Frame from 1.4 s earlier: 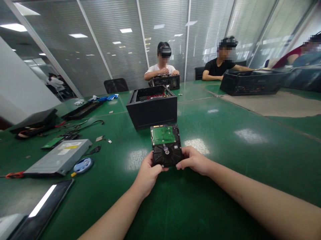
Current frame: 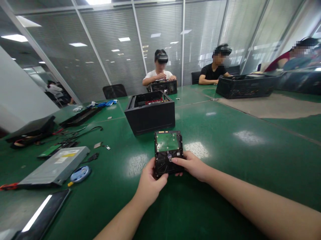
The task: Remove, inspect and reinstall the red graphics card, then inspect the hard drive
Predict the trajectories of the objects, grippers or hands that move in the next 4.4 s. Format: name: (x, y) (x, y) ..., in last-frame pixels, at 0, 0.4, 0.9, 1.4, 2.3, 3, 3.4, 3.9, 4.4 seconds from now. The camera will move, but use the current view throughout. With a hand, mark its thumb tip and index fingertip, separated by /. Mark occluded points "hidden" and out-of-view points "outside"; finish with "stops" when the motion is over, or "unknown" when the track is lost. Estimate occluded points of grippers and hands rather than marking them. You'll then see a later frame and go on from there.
3.5-inch hard drive: (169, 153) (173, 158) (176, 158) (171, 154) (172, 154) (174, 155) (175, 155) (174, 154) (171, 154)
left hand: (168, 174)/(166, 159) (176, 181)/(170, 155) (178, 182)/(160, 151) (170, 175)/(153, 148) (170, 174)/(154, 149) (165, 179)/(160, 150) (165, 175)/(161, 150) (172, 180)/(158, 150) (173, 177)/(154, 148)
right hand: (172, 161)/(170, 162) (182, 156)/(168, 150) (186, 146)/(170, 154) (181, 146)/(171, 148) (176, 158)/(170, 151) (182, 151)/(172, 149) stops

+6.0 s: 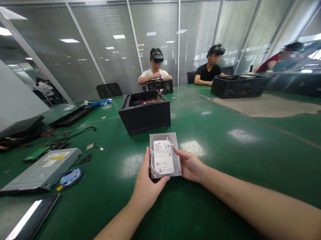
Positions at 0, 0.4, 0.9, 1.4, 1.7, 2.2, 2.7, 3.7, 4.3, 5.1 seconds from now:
3.5-inch hard drive: (165, 155) (164, 155) (165, 156) (165, 155) (163, 156) (149, 175) (144, 167) (143, 166) (112, 155) (105, 159)
left hand: (166, 175)/(147, 148) (165, 175)/(147, 149) (165, 176)/(147, 149) (165, 177)/(147, 149) (164, 176)/(146, 149) (150, 179)/(151, 156) (125, 164)/(159, 157) (134, 159)/(152, 156) (120, 156)/(103, 150) (115, 156)/(99, 157)
right hand: (173, 149)/(164, 152) (172, 149)/(163, 151) (172, 152)/(164, 150) (172, 157)/(164, 151) (171, 162)/(164, 152) (165, 214)/(152, 164) (164, 200)/(146, 172) (167, 186)/(149, 169) (169, 182)/(153, 166) (155, 125)/(153, 113)

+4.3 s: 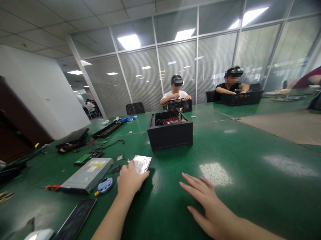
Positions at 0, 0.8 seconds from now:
3.5-inch hard drive: (140, 168) (133, 170)
left hand: (147, 170)/(133, 162) (142, 169)/(129, 167)
right hand: (197, 209)/(180, 186) (180, 143)/(179, 132)

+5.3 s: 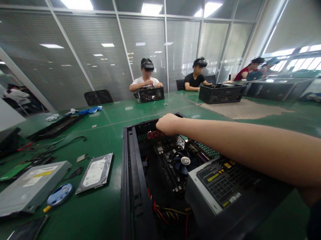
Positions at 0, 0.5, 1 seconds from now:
red graphics card: (159, 134) (160, 140) (160, 140)
right hand: (165, 132)/(162, 130) (163, 136)/(161, 135) (161, 141)/(162, 135)

